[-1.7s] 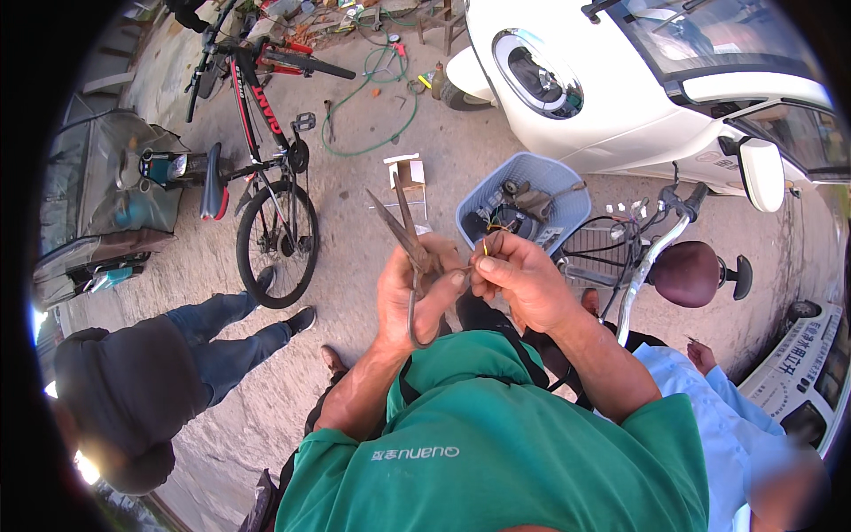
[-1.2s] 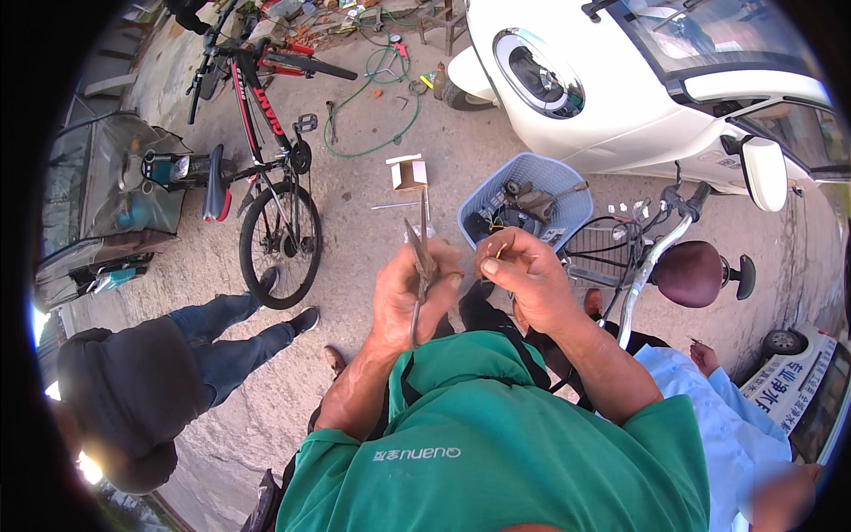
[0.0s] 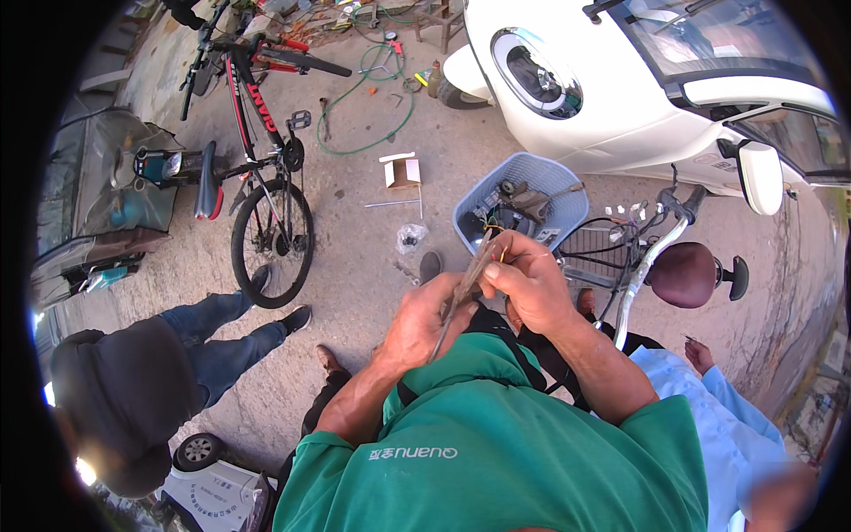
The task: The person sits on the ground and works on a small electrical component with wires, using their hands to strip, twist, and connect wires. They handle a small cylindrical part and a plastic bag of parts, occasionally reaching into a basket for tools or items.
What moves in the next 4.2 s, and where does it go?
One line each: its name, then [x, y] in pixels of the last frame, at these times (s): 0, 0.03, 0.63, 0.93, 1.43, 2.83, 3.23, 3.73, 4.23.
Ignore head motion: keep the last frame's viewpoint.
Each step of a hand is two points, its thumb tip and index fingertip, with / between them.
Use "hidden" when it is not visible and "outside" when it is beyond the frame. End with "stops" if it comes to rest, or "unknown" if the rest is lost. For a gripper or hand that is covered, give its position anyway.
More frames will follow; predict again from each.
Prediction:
large metal scissors: [464, 286] [465, 286] [466, 288] [466, 290] [434, 285] [396, 289] [395, 292] stops
short bundle of colored wires: [503, 254] [503, 254] [503, 252] [501, 251] [497, 256] hidden hidden [415, 335] [534, 206]
left hand: [470, 310]/[474, 288] [471, 310]/[474, 289] [470, 308]/[472, 283] [468, 313]/[471, 291] [454, 316]/[461, 297] [419, 292]/[413, 274] [438, 328]/[436, 311] [432, 330]/[426, 308] [399, 318]/[388, 301]
right hand: [487, 268]/[486, 266] [487, 268]/[486, 267] [485, 268]/[481, 272] [487, 267]/[486, 272] [501, 270]/[500, 274] [430, 359]/[438, 345] [426, 358]/[435, 341] [428, 349]/[428, 332] [529, 214]/[523, 209]

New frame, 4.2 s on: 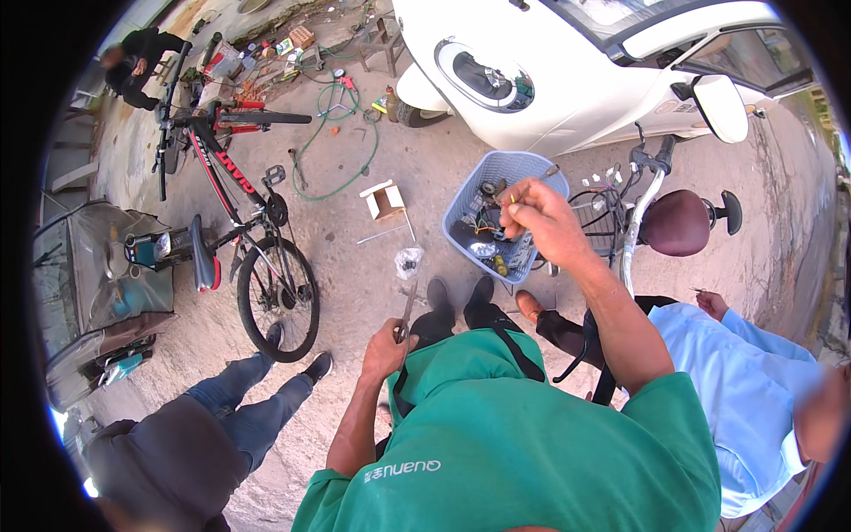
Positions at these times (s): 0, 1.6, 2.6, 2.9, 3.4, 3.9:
large metal scissors: [404, 321] [405, 387] [349, 367] [363, 362] [333, 367] [376, 365]
black and chrome headlight with wires: [476, 239] [476, 239] [493, 203] [384, 218] [385, 327] [427, 325]
left hand: [417, 339]/[402, 326] [420, 394]/[404, 389] [361, 377]/[353, 370] [373, 375]/[366, 368] [343, 374]/[338, 367] [389, 369]/[379, 361]
right hand: [511, 208]/[504, 206] [494, 231]/[494, 229] [540, 180]/[534, 183] [482, 198]/[476, 205] [383, 333]/[383, 341] [419, 342]/[421, 348]

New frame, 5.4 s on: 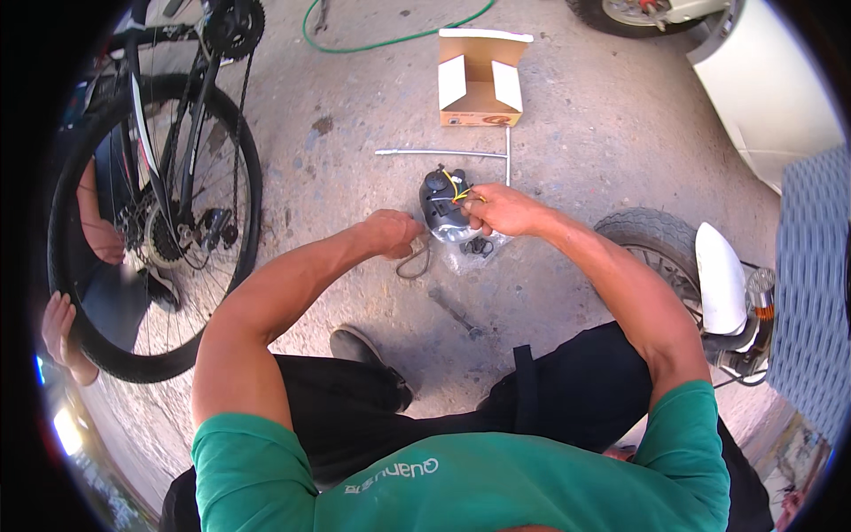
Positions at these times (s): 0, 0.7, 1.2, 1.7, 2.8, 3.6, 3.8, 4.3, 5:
short bundle of colored wires: hidden hidden [475, 160] [466, 191] [441, 182] [435, 182] [433, 184] [429, 187] [426, 187]
left hand: [406, 247]/[415, 231] [457, 206]/[464, 195] [447, 195]/[450, 193] [440, 188]/[443, 186] [427, 180]/[428, 175] [423, 183]/[425, 177] [424, 184]/[422, 178] [424, 177]/[423, 183] [423, 177]/[421, 183]
right hand: [466, 204]/[470, 217] [477, 189]/[474, 197] [474, 164]/[466, 161] [465, 185]/[463, 182] [444, 190]/[447, 187] [440, 192]/[439, 188] [440, 193]/[438, 188] stops

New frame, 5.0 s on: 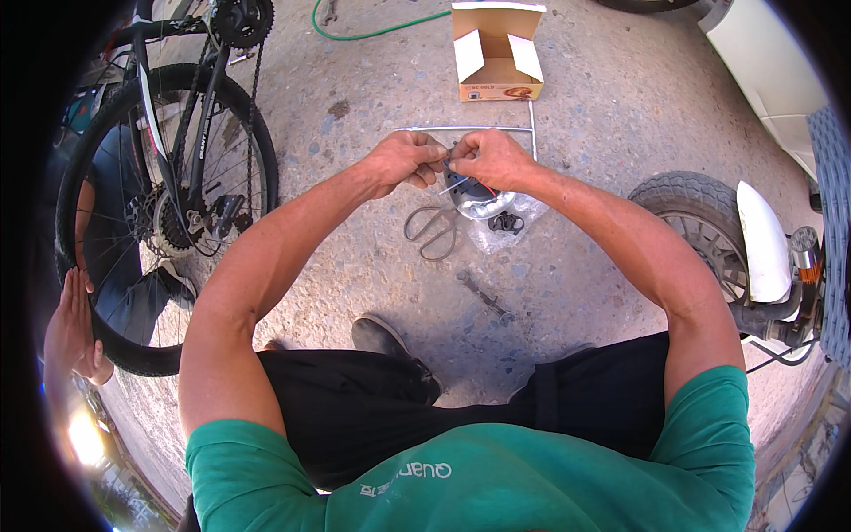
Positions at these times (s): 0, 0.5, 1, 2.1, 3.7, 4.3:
left hand: [445, 150]/[443, 158] [442, 155]/[440, 166] [422, 169]/[433, 153] [431, 174]/[434, 160] [437, 158]/[428, 173] [445, 178]/[440, 175]
right hand: [457, 167]/[459, 162] [454, 173]/[456, 168] [452, 177]/[453, 172] [457, 181]/[458, 176] [462, 177]/[465, 171] [459, 187]/[461, 181]

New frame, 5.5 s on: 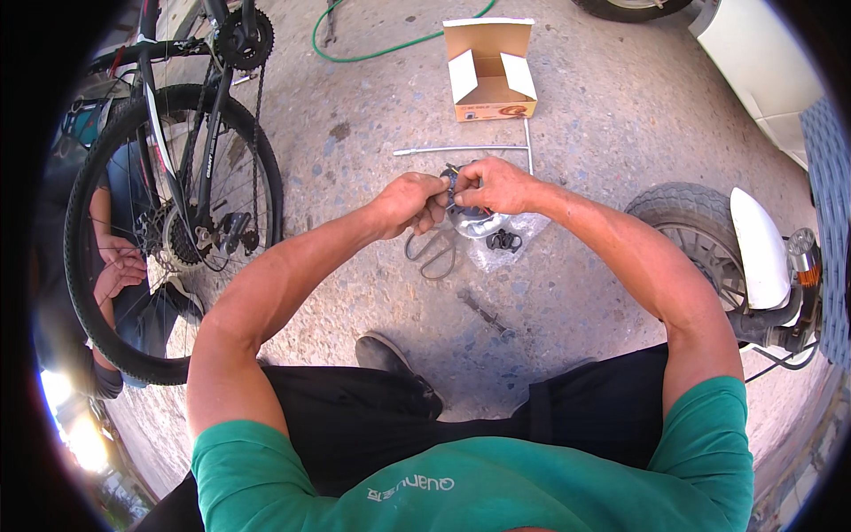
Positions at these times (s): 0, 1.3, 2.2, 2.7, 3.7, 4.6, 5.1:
black and chrome headlight with wires: [473, 211] [474, 210] [473, 205] [485, 210] [484, 211] [484, 202] [480, 193]
short bundle of colored wires: [453, 186] [459, 174] [462, 172] [501, 184] [496, 190] [504, 215] [502, 220]
left hand: [448, 181]/[445, 203] [447, 198]/[454, 187] [452, 170]/[446, 184] [494, 190]/[493, 186] [482, 194]/[487, 189] [479, 203]/[474, 192] [473, 214]/[470, 209]
right hand: [460, 204]/[462, 200] [465, 204]/[465, 199] [471, 186]/[475, 183] [506, 187]/[507, 180] [500, 200]/[503, 193] [488, 204]/[489, 209] [480, 208]/[483, 210]

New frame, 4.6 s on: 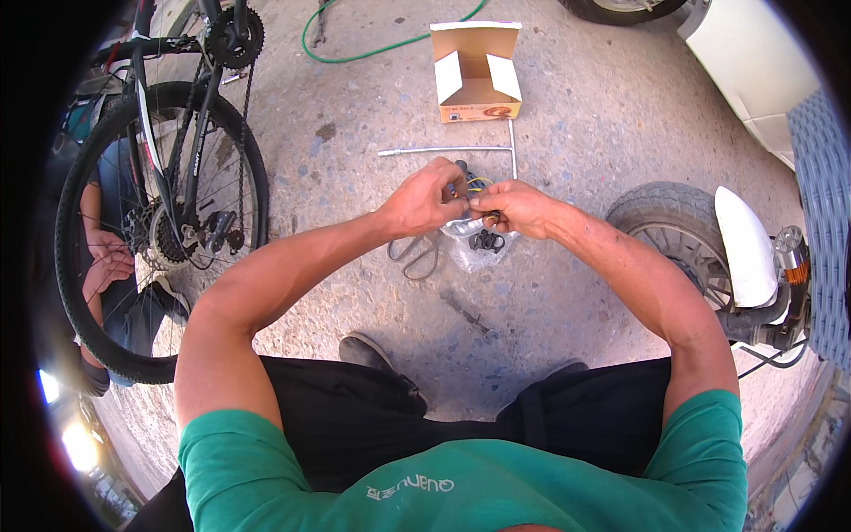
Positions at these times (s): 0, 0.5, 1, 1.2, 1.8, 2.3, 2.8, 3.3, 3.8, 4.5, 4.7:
short bundle of colored wires: [487, 215] [485, 220] [482, 235] [482, 232] [482, 221] [471, 204] [471, 211] [464, 219] [482, 233] [484, 240] [487, 239]
left hand: [462, 203]/[457, 192] [455, 215]/[453, 210] [455, 210]/[450, 211] [456, 204]/[454, 205] stops
right hand: [471, 204]/[472, 210] [463, 208]/[465, 211] [466, 219]/[467, 216] [465, 216]/[469, 215] [466, 205]/[469, 210] [475, 207]/[477, 199] [471, 214]/[471, 212] [464, 217]/[468, 222] [463, 217]/[464, 221] [460, 230]/[469, 227] [460, 223]/[468, 226]

